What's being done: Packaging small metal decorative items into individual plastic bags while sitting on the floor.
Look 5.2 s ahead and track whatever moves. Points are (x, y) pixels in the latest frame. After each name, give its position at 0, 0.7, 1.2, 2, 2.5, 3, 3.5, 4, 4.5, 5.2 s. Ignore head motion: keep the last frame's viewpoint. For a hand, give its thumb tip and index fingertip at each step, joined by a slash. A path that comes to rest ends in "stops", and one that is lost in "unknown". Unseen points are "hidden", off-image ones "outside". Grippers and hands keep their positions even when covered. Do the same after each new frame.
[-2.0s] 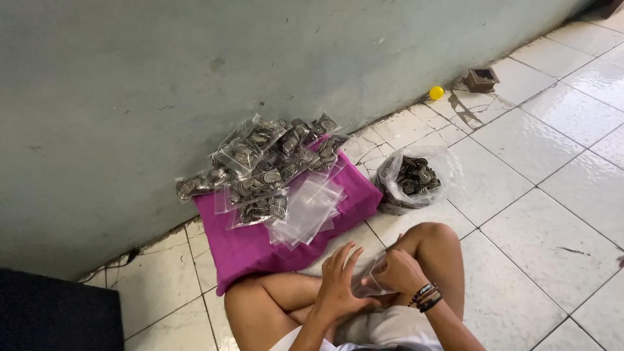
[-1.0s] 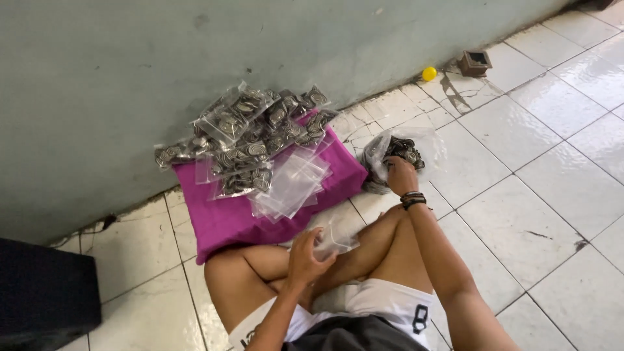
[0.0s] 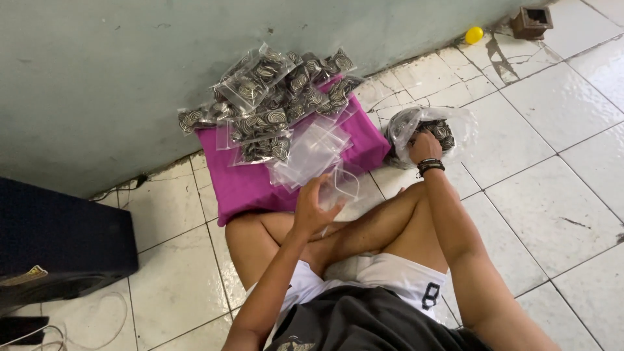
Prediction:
small clear plastic bag: (339, 188) (325, 154) (329, 153) (331, 151) (334, 151) (335, 151) (337, 152) (337, 145) (333, 147) (330, 146)
bunch of dark spiral pieces: hidden hidden hidden hidden hidden (432, 143) (423, 142) (437, 135) (437, 124) (347, 118)
left hand: (345, 202)/(331, 175) (328, 171)/(312, 146) (331, 172)/(318, 144) (333, 170)/(319, 145) (333, 171)/(320, 146) (334, 171)/(321, 147) (340, 170)/(325, 147) (339, 163)/(325, 139) (338, 160)/(322, 136) (334, 153)/(319, 134)
right hand: (407, 142)/(415, 142) (406, 146)/(411, 145) (408, 142)/(407, 144) (416, 138)/(420, 138) (418, 146)/(418, 141) (426, 145)/(429, 138) (421, 143)/(422, 137) (433, 136)/(436, 132) (440, 124)/(444, 121) (347, 120)/(347, 110)

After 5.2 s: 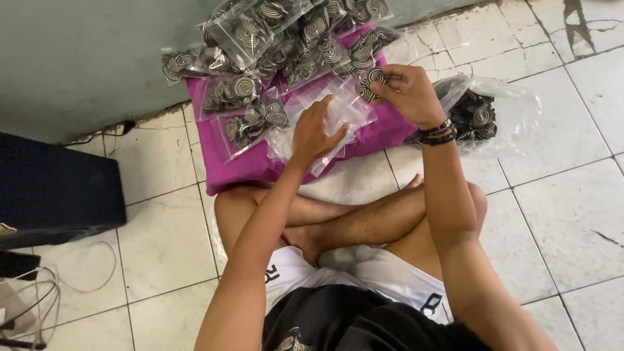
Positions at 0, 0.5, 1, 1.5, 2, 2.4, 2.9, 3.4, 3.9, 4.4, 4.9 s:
bunch of dark spiral pieces: (371, 84) (368, 91) (363, 96) (360, 97) (351, 113) (344, 117) (341, 117) stops
right hand: (372, 87)/(374, 72) (369, 92)/(368, 81) (364, 98)/(365, 86) (363, 104)/(362, 88) (362, 105)/(359, 93) (360, 101)/(360, 88) (448, 90)/(449, 92) (458, 107)/(461, 96) (444, 112)/(452, 110) (433, 113)/(444, 110) (443, 110)/(448, 116)

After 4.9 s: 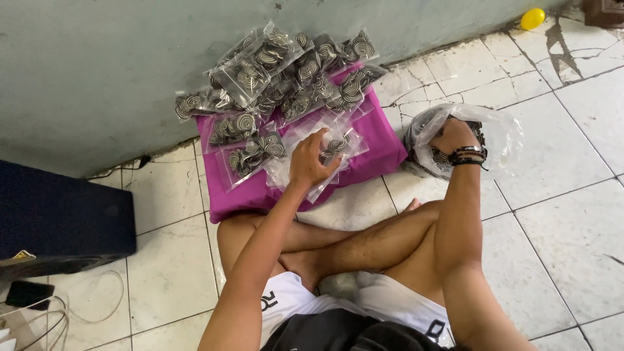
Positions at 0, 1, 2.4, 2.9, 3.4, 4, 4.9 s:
bunch of dark spiral pieces: hidden (438, 137) (368, 124) (359, 129) (357, 135) (356, 139) (354, 139)
right hand: (435, 137)/(441, 143) (432, 145)/(438, 140) (367, 123)/(361, 112) (358, 129)/(352, 115) (354, 132)/(350, 121) (356, 136)/(353, 123) (357, 135)/(358, 128)

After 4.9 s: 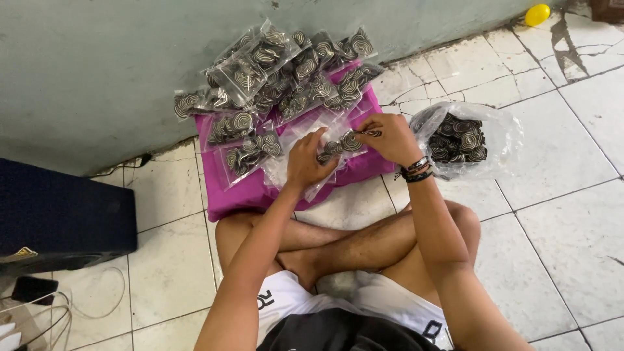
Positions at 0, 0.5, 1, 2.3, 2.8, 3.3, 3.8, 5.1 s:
small clear plastic bag: (339, 143) (339, 142) (341, 143) (340, 144) (342, 152) (338, 150) (341, 147) (345, 119)
bunch of dark spiral pieces: (330, 150) (329, 150) (329, 151) (328, 154) (331, 159) (329, 155) (332, 157) (336, 132)
bunch of dark spiral pieces: (353, 140) (351, 141) (348, 138) (337, 139) (335, 153) (332, 151) (334, 152) (325, 132)
left hand: (340, 160)/(328, 130) (341, 159)/(329, 130) (340, 159)/(329, 130) (342, 160)/(328, 131) (348, 166)/(332, 134) (350, 164)/(333, 128) (353, 166)/(332, 126) (330, 148)/(304, 129)
right hand: (355, 136)/(357, 129) (357, 137)/(354, 128) (357, 138)/(354, 119) (354, 140)/(351, 132) (354, 141)/(344, 132) (346, 141)/(340, 138) (354, 132)/(349, 130) (384, 103)/(377, 101)

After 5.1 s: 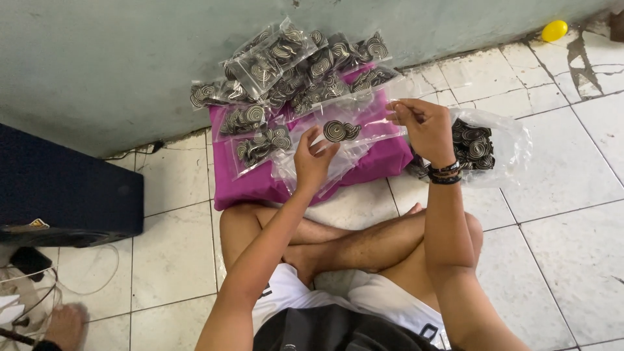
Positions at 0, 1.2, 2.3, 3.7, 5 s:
bunch of dark spiral pieces: (346, 132) (350, 135) (360, 134) (338, 146) (341, 146)
bunch of dark spiral pieces: (335, 131) (341, 135) (352, 136) (335, 149) (338, 149)
left hand: (339, 147)/(315, 126) (326, 135)/(326, 134) (330, 133)/(333, 134) (350, 151)/(336, 116) (352, 151)/(338, 120)
right hand: (396, 105)/(390, 103) (398, 120)/(393, 127) (401, 114)/(401, 120) (455, 142)/(451, 138) (435, 145)/(443, 141)

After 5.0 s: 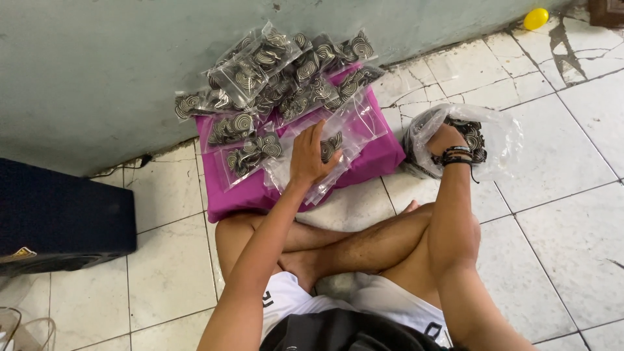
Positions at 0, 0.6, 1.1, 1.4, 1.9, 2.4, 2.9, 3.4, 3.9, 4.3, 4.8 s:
dark spiral piece: hidden hidden hidden hidden hidden hidden hidden hidden (414, 105) (377, 114) (374, 117)
right hand: (425, 139)/(432, 135) (432, 139)/(438, 137) (432, 137)/(435, 140) (429, 134)/(431, 133) (428, 138)/(433, 136) (431, 141)/(429, 142) (438, 139)/(435, 138) (438, 144)/(436, 143) (425, 114)/(419, 106) (390, 115)/(381, 109) (381, 119)/(379, 108)

